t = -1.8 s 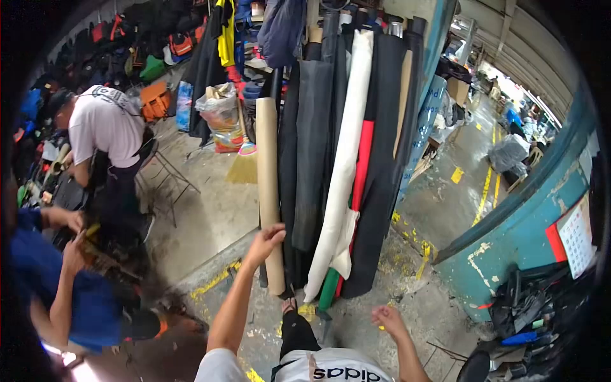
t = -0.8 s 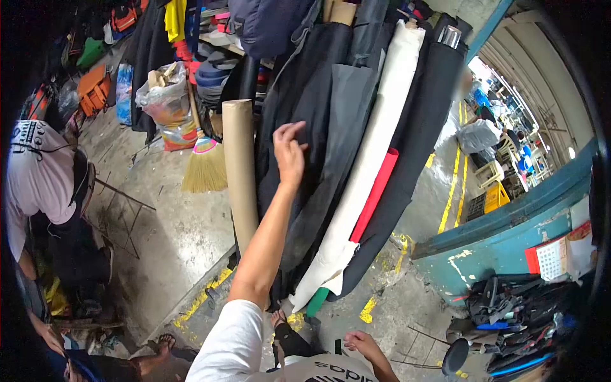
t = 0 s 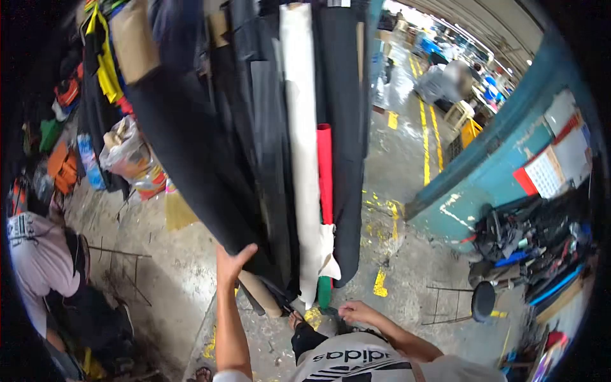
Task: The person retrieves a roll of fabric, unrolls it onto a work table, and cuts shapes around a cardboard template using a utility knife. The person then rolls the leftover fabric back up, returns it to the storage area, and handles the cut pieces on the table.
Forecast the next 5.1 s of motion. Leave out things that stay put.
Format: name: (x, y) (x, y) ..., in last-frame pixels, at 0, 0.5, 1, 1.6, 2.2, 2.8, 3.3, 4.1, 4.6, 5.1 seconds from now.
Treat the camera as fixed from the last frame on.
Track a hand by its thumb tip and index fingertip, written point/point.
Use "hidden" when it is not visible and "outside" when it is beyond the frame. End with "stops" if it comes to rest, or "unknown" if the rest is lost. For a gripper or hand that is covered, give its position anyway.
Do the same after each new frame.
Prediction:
black fabric roll: (205, 172) outside outside outside hidden hidden hidden outside stops
left hand: (254, 247)/(242, 232) outside unknown
right hand: (338, 311)/(337, 312) (358, 327)/(353, 325) outside outside outside outside outside outside unknown

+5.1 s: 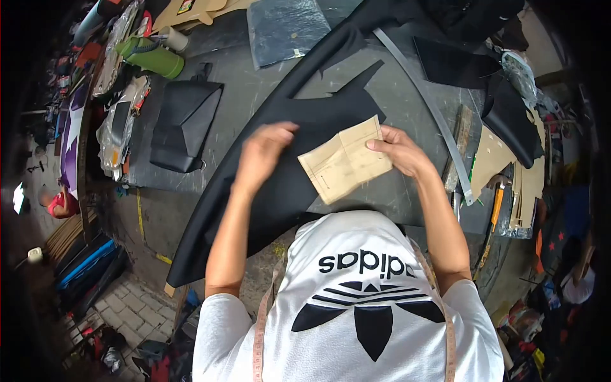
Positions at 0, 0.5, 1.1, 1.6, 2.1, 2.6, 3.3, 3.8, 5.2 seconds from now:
black fabric roll: (282, 177) (283, 162) (299, 158) (285, 165) (279, 158) (266, 153) (262, 155) (265, 150) (265, 150)
square cardboard template: (346, 159) (347, 92) (368, 94) (338, 134) (332, 133) (332, 133) (339, 131) (342, 134) (348, 137)
metal weight bar: (458, 145) (458, 145) (458, 145) (458, 145) (458, 145) (458, 145) (458, 145) (458, 145) (474, 137)
left hand: (288, 139)/(290, 127) (266, 146)/(255, 126) (272, 151)/(271, 113) (273, 149)/(274, 113) (242, 167)/(233, 152) (233, 159)/(218, 123) (347, 149)/(339, 125) (359, 136)/(345, 108) (344, 136)/(335, 114)
right hand: (366, 144)/(359, 134) (343, 101)/(335, 97) (393, 94)/(395, 98) (361, 146)/(367, 141) (401, 111)/(402, 115) (379, 116)/(388, 107) (393, 110)/(403, 97) (459, 166)/(472, 163) (472, 141)/(472, 149)

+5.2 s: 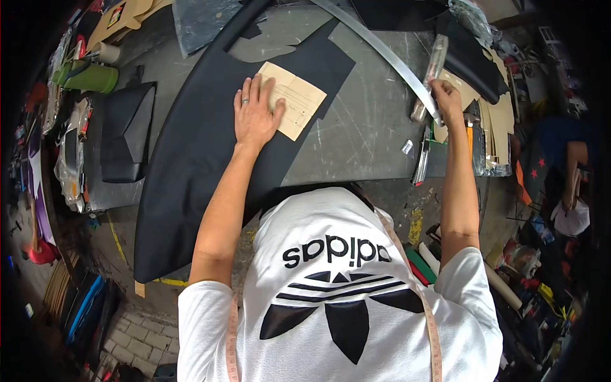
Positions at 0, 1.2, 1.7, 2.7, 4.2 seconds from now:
metal weight bar: (430, 78) (311, 128) (317, 132) stops
utility knife: (421, 164) (422, 155) (421, 144) (440, 186) (443, 155)
left hand: (284, 100)/(271, 80) (287, 95)/(274, 72) (297, 91)/(272, 71) (296, 90)/(271, 68) (436, 95)/(445, 89)
right hand: (428, 82)/(430, 91) (413, 159)/(429, 158) (412, 149)/(414, 141) (449, 178)/(442, 177) (429, 154)/(438, 154)

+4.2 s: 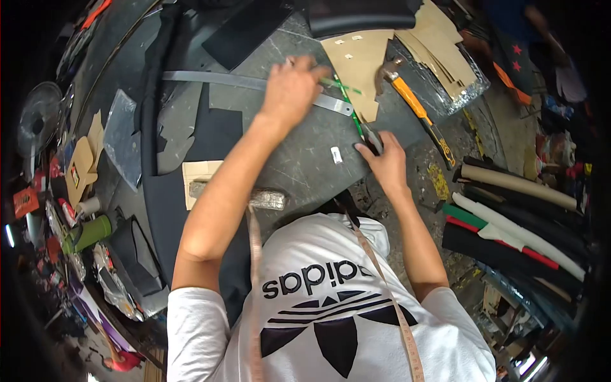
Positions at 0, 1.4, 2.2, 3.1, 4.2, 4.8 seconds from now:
utility knife: (370, 140) (190, 163) (190, 164) (196, 164) (219, 163) (236, 161)
green pencil: (339, 86) (327, 79) stops
left hand: (319, 86)/(323, 70) (211, 169)/(187, 169) (208, 174)/(188, 169) (216, 178)/(197, 168) (219, 167)/(186, 163) unknown
right hand: (364, 144)/(375, 135) (199, 159)/(183, 157) (199, 161)/(181, 161) (207, 164)/(189, 161) (236, 162)/(213, 159) (254, 162)/(233, 158)

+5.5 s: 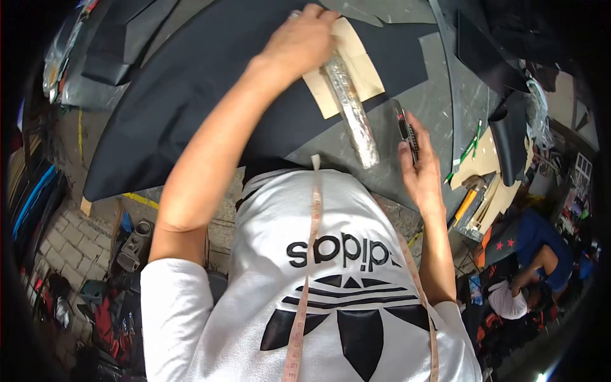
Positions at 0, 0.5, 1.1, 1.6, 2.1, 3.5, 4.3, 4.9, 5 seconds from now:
utility knife: (407, 131) (293, 57) (288, 54) (285, 55) (292, 62) (330, 126) (403, 99) (301, 31) (300, 31)
left hand: (338, 40)/(337, 14) (275, 53)/(285, 37) (270, 45)/(283, 39) (270, 44)/(281, 38) (271, 44)/(282, 39) (274, 48)/(286, 40) (287, 70)/(283, 52) (288, 50)/(272, 30) (288, 50)/(273, 31)
right hand: (403, 144)/(402, 113) (309, 74)/(294, 49) (307, 72)/(291, 48) (303, 67)/(285, 46) (307, 78)/(291, 55) (342, 149)/(334, 121) (396, 118)/(398, 93) (314, 31)/(292, 26) (311, 30)/(291, 26)

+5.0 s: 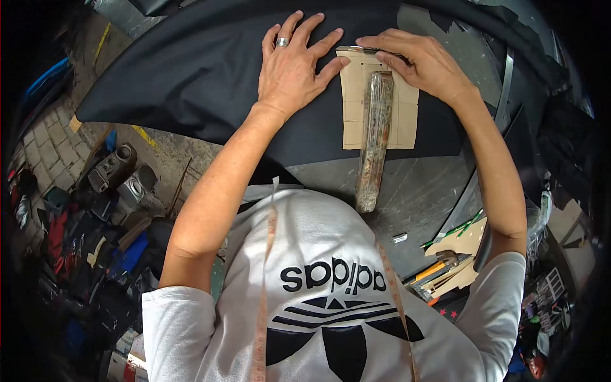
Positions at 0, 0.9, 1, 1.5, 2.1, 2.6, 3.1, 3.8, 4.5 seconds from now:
utility knife: (368, 50) (367, 49) (366, 48) (369, 49) (401, 53) (413, 52) (421, 55) (439, 61) (460, 163)
right hand: (380, 56)/(362, 40) (381, 54)/(360, 39) (382, 54)/(357, 38) (387, 56)/(364, 38) (416, 60)/(402, 47) (424, 58)/(409, 44) (431, 64)/(418, 49) (448, 69)/(437, 53) (455, 173)/(470, 151)

